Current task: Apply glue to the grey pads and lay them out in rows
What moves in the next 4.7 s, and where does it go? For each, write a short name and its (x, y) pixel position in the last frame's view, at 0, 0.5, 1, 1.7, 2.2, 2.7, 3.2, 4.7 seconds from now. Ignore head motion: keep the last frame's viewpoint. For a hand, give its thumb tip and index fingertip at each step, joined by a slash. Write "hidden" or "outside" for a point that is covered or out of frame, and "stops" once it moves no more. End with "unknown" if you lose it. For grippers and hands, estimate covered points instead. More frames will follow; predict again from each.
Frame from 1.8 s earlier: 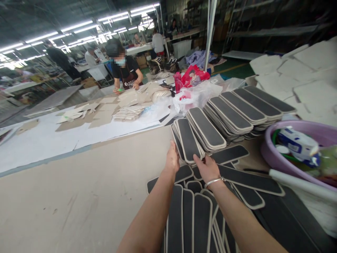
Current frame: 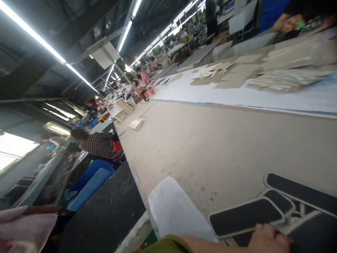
bunch of grey pads with beige edges: hidden outside outside (296, 252) outside (289, 240) (240, 183) (220, 172)

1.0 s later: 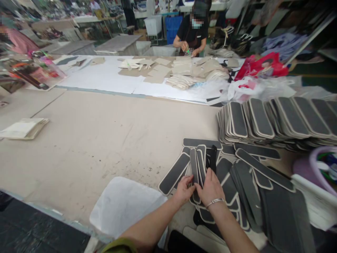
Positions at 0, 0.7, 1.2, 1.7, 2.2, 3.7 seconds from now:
bunch of grey pads with beige edges: (199, 171) (196, 173) (198, 175) (194, 170) (171, 152) (158, 150)
left hand: (196, 188)/(194, 177) (190, 174)/(191, 177) (193, 177)/(191, 177) (194, 181)/(194, 183) (155, 151)/(155, 150) (163, 156)/(160, 154)
right hand: (199, 183)/(209, 169) (200, 184)/(210, 171) (199, 182)/(215, 174) (194, 186)/(198, 171) (177, 167)/(177, 153) (163, 160)/(163, 150)

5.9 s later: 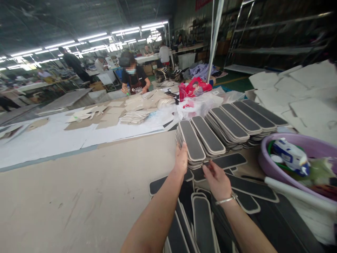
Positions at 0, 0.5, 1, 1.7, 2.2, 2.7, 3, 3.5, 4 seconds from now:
bunch of grey pads with beige edges: (182, 228) outside (185, 251) outside outside outside outside outside outside
right hand: (205, 167)/(206, 164) outside/(228, 230) (207, 252)/(218, 230) (205, 246)/(204, 224) (211, 243)/(216, 221) outside/(186, 246) outside outside outside

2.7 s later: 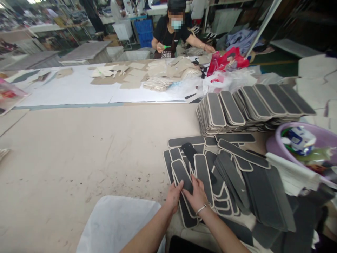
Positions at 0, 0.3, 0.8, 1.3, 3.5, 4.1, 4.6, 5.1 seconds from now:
bunch of grey pads with beige edges: (184, 184) (186, 187) (180, 180) (183, 180) (215, 110) stops
bunch of grey pads with beige edges: hidden hidden hidden (189, 141) (193, 138) (177, 143) (137, 156) hidden
grey pad with black backing: (190, 154) (190, 154) (190, 154) (190, 154) (190, 154) (190, 156) (190, 159) (193, 162)
left hand: (181, 179)/(183, 180) (183, 187)/(188, 187) (180, 191)/(176, 186) (187, 189)/(182, 173) (180, 142)/(182, 138) (169, 147)/(165, 146) (140, 162)/(138, 165) unknown
right hand: (185, 188)/(191, 176) (188, 193)/(190, 182) (193, 194)/(192, 186) (184, 187)/(183, 176) (194, 133)/(195, 135) (196, 164)/(197, 155) (198, 163)/(198, 163) (202, 166)/(196, 166)

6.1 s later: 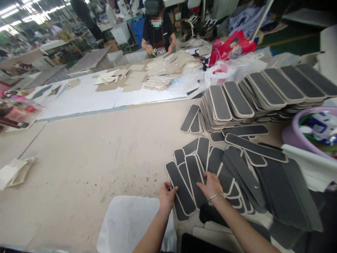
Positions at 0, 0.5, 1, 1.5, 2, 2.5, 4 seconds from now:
bunch of grey pads with beige edges: (181, 188) (175, 190) (173, 190) (171, 192) (163, 183) (189, 171) (185, 156)
grey pad with black backing: (195, 180) (192, 185) (190, 180) (183, 183) hidden hidden hidden
left hand: (175, 188)/(171, 187) (172, 194)/(167, 186) (170, 195)/(166, 185) (172, 190)/(167, 186) (167, 182)/(167, 175) (186, 169)/(181, 165) (181, 167)/(179, 161)
right hand: (199, 182)/(203, 176) (196, 183)/(200, 181) (191, 178)/(194, 176) (182, 184)/(184, 181) (204, 167)/(204, 166) (196, 167)/(200, 166) (184, 172)/(184, 158)

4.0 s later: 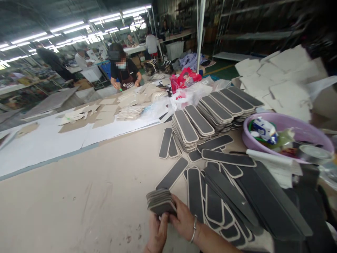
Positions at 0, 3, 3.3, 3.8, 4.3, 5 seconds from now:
bunch of grey pads with beige edges: (161, 202) (188, 126) stops
small stack of short grey pads: (168, 143) (173, 142) stops
bunch of grey pads with beige edges: (173, 174) (173, 174) (173, 174) (179, 172) (179, 193) (202, 212)
bunch of plain dark grey strips: (232, 196) (232, 196) (232, 196) (227, 188) (264, 187) (293, 202)
bunch of plain dark grey sheets: hidden hidden hidden hidden (240, 207) (247, 204)
right hand: (171, 215)/(168, 196) (183, 159)/(179, 149) (183, 157)/(179, 147) (226, 194)/(228, 178) (269, 202)/(286, 191) (242, 209)/(249, 186)

